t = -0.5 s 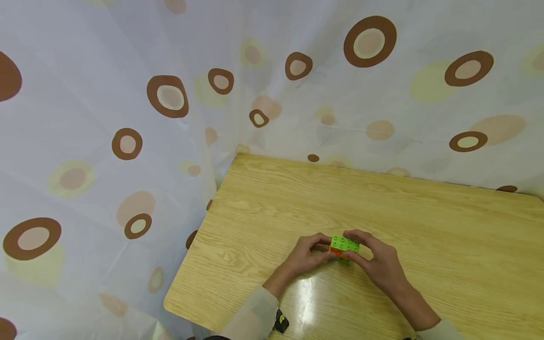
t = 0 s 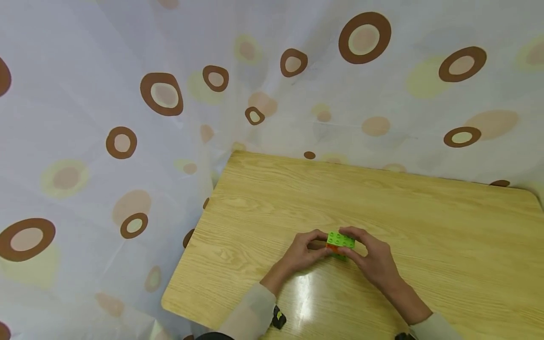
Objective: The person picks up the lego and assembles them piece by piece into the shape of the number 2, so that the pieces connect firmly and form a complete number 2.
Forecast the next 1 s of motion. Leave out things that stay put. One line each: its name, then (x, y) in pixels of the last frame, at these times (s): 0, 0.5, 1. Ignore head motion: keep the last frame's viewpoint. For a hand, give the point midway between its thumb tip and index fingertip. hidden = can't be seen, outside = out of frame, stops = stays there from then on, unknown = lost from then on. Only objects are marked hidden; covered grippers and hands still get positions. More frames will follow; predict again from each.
right hand: (344, 238) (353, 246) (352, 247)

